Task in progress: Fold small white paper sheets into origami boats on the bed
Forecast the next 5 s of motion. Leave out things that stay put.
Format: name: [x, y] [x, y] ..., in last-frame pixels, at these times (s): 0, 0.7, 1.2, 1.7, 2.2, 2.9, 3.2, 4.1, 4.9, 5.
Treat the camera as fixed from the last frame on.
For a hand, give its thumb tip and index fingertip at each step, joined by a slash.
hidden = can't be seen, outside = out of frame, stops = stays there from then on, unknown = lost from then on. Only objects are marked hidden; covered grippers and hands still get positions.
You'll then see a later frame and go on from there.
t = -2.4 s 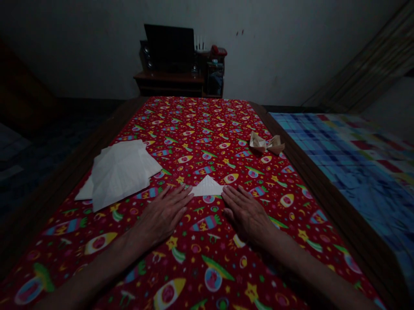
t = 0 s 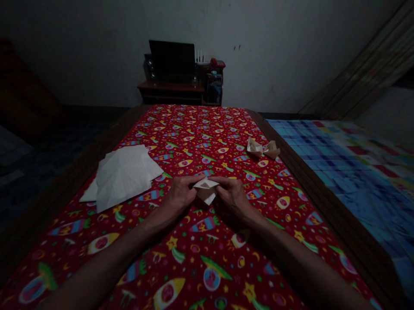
small folded white paper: [206, 190] [207, 195] [207, 196] stops
left hand: [193, 188]/[207, 181] [203, 203]/[205, 200] [201, 205]/[204, 205] [197, 204]/[196, 206] [201, 201]/[207, 186] [201, 199]/[208, 186] [201, 208]/[206, 195] [195, 195]/[191, 201] [189, 207]/[208, 194] [188, 209]/[208, 195]
right hand: [218, 187]/[206, 179] [217, 199]/[210, 193] [215, 202]/[211, 197] [215, 201]/[212, 200] [215, 202]/[209, 200] [214, 201]/[208, 200] [215, 202]/[209, 200] [210, 191]/[217, 194] [214, 188]/[216, 191] [214, 192]/[210, 188]

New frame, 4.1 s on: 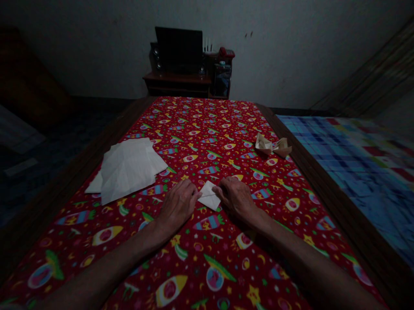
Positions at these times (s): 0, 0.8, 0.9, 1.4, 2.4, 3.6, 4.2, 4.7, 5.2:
small folded white paper: [209, 195] [212, 196] [211, 196] [210, 196] [209, 186] [207, 193] [206, 195] [207, 190] [206, 190]
left hand: [199, 192]/[195, 197] [193, 204]/[213, 192] [192, 206]/[213, 192] [184, 210]/[203, 198] [208, 183]/[206, 195] [197, 209]/[208, 207] [201, 211]/[205, 194] [200, 201]/[205, 198] [198, 190]/[194, 195]
right hand: [215, 188]/[222, 192] [219, 186]/[221, 189] [219, 190]/[215, 185] [225, 206]/[219, 194] [210, 196]/[210, 193] [218, 197]/[215, 198] [218, 204]/[210, 198] [217, 197]/[215, 198] [216, 192]/[220, 199]

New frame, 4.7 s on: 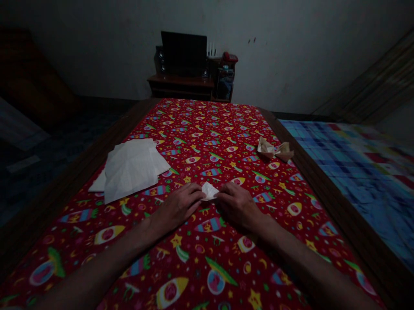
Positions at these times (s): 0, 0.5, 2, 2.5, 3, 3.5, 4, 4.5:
small folded white paper: [209, 192] [208, 192] [211, 189] [208, 191] [207, 192] [209, 193] [218, 190] [214, 184]
left hand: [202, 202]/[207, 200] [200, 192]/[196, 197] [209, 214]/[215, 196] [193, 209]/[199, 194] [198, 193]/[196, 198] [206, 192]/[202, 195] [214, 195]/[217, 187] [213, 187]/[212, 198]
right hand: [219, 199]/[217, 201] [218, 194]/[222, 201] [218, 214]/[209, 196] [227, 218]/[218, 202] [215, 207]/[209, 201] [219, 199]/[216, 202] [225, 192]/[222, 193] [217, 204]/[209, 200]

